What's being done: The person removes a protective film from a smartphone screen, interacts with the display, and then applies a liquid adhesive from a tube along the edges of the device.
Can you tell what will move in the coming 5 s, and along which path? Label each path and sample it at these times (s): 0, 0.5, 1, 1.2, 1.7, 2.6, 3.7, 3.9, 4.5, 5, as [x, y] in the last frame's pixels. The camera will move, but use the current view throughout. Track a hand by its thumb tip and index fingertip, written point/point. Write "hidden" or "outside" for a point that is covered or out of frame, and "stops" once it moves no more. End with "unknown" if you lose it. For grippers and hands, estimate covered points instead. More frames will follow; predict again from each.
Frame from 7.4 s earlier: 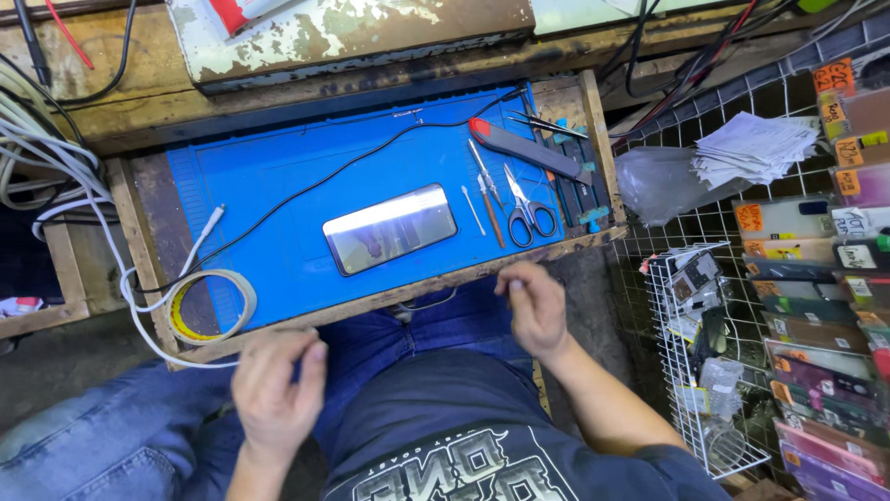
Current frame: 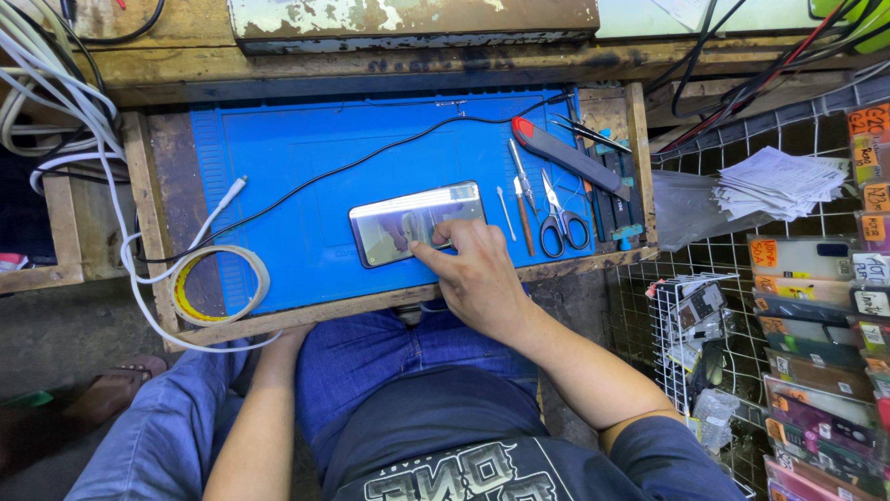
right hand: [446, 274]/[411, 245] [435, 269]/[404, 249] [492, 263]/[475, 228] [513, 246]/[499, 216] [502, 248]/[487, 219] [509, 238]/[491, 219] stops

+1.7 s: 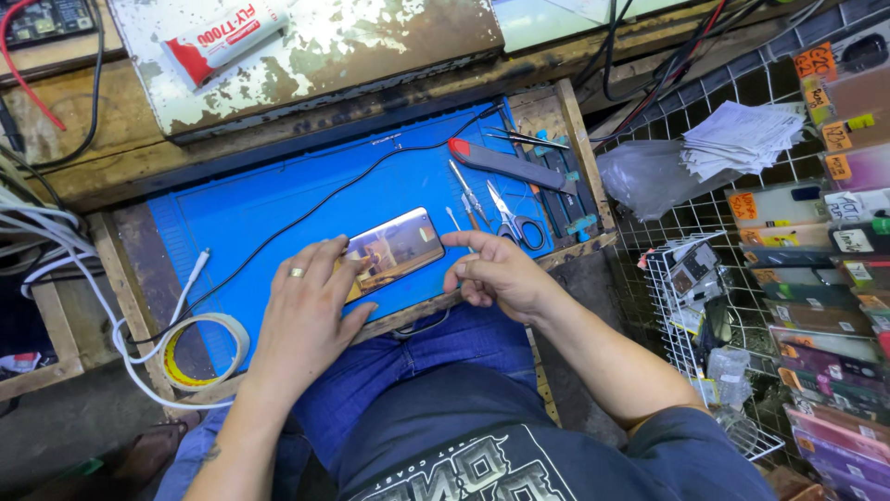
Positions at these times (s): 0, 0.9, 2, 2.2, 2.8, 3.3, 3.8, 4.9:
left hand: [370, 309]/[354, 260] [373, 295]/[360, 250] [372, 295]/[362, 246] [373, 296]/[362, 244] [374, 296]/[362, 243] [374, 295]/[359, 241] [371, 295]/[353, 248] [364, 280]/[354, 245]
right hand: [459, 270]/[443, 243] [464, 259]/[446, 243] [466, 262]/[446, 244] [466, 263]/[448, 245] [465, 270]/[444, 242] [466, 265]/[445, 241] [473, 255]/[447, 241] [472, 247]/[449, 230]

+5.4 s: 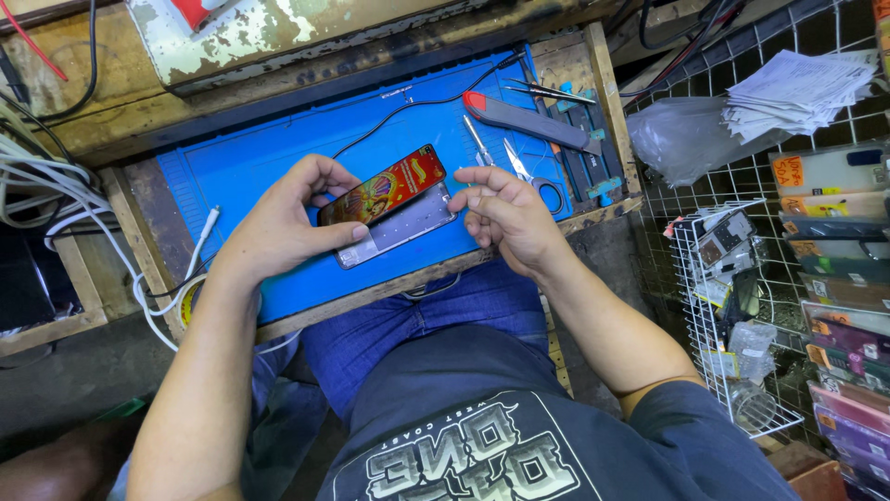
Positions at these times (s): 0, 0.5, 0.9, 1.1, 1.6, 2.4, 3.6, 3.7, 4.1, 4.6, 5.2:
smartphone display panel: [381, 191] [359, 182] [349, 193] [353, 198] [388, 217] [397, 229] [387, 227] stops
white and red glue tube: [200, 10] [200, 10] [200, 10] [200, 10] [200, 10] [200, 10] [200, 10] [200, 10] [200, 10] [200, 10] [271, 64]
small white tube cap: outside outside outside outside outside outside outside outside outside outside [266, 171]
left hand: [364, 234]/[353, 186] [352, 243]/[321, 180] [349, 250]/[307, 189] [353, 255]/[310, 193] [374, 263]/[347, 207] [379, 265]/[372, 212] [281, 283]/[253, 255] [285, 288]/[262, 264] [274, 290]/[260, 274] [301, 321]/[286, 305] [279, 285]/[242, 259]
right hand: [472, 199]/[458, 177] [470, 201]/[456, 181] [470, 202]/[456, 183] [466, 209]/[448, 185] [458, 230]/[444, 187] [461, 244]/[455, 201] [525, 177]/[509, 150] [520, 177]/[504, 152] [471, 186]/[462, 159] [315, 63]/[287, 34] [268, 115]/[250, 55]

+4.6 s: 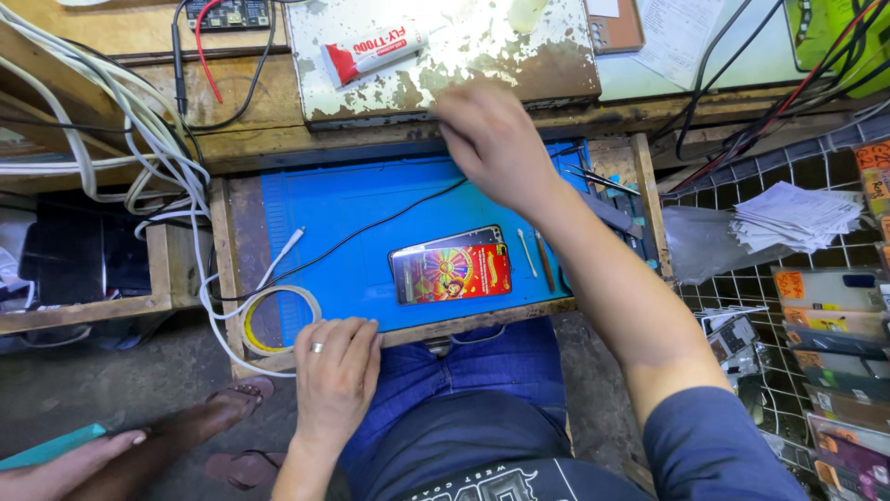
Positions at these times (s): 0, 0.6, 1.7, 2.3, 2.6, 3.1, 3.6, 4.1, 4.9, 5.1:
white and red glue tube: [371, 53] [434, 131] [583, 198] [560, 245] [502, 233] [456, 221] [452, 221] [449, 220] [456, 222] [460, 223]
small white tube cap: [424, 38] [388, 207] [373, 155] hidden hidden hidden hidden hidden hidden hidden
left hand: [378, 341]/[373, 323] [383, 301]/[360, 273] [362, 165]/[356, 173] [384, 65]/[368, 50] [383, 252]/[373, 228] [387, 304]/[376, 283] stops
right hand: [450, 135]/[439, 112] [426, 165]/[421, 121] [601, 200]/[569, 178] [549, 259]/[553, 235] [501, 245]/[509, 219] [452, 236]/[451, 218] [449, 236]/[446, 218] [445, 235]/[445, 219] [451, 237]/[451, 218] [455, 237]/[455, 219]

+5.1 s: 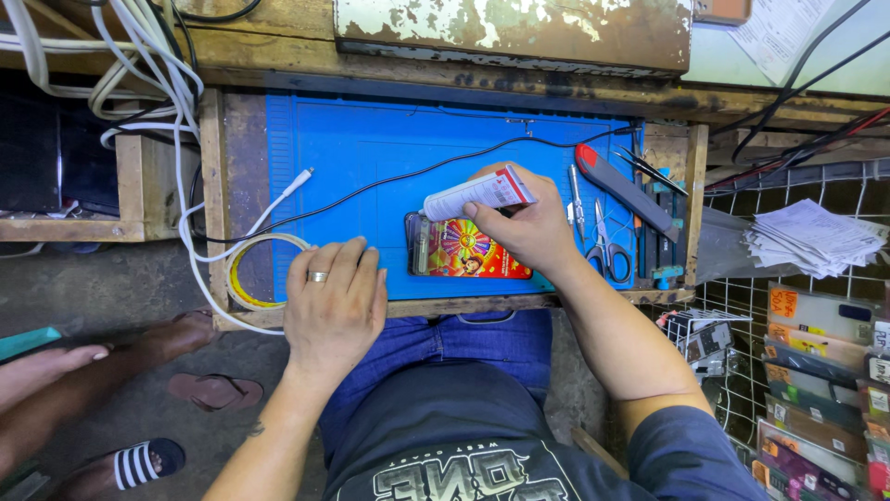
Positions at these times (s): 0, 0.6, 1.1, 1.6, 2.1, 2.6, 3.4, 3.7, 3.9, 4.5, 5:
white and red glue tube: [477, 193] [486, 195] [497, 195] [506, 196] [522, 195] [544, 197] [581, 200] [594, 202] [601, 206] [600, 226] [568, 231]
right hand: [469, 209]/[472, 187] [478, 211]/[482, 191] [488, 211]/[493, 191] [497, 210]/[503, 191] [513, 209]/[520, 189] [535, 211]/[540, 192] [570, 211]/[577, 192] [582, 212]/[592, 195] [588, 212]/[597, 199] [588, 231]/[601, 217] [559, 244]/[570, 221]

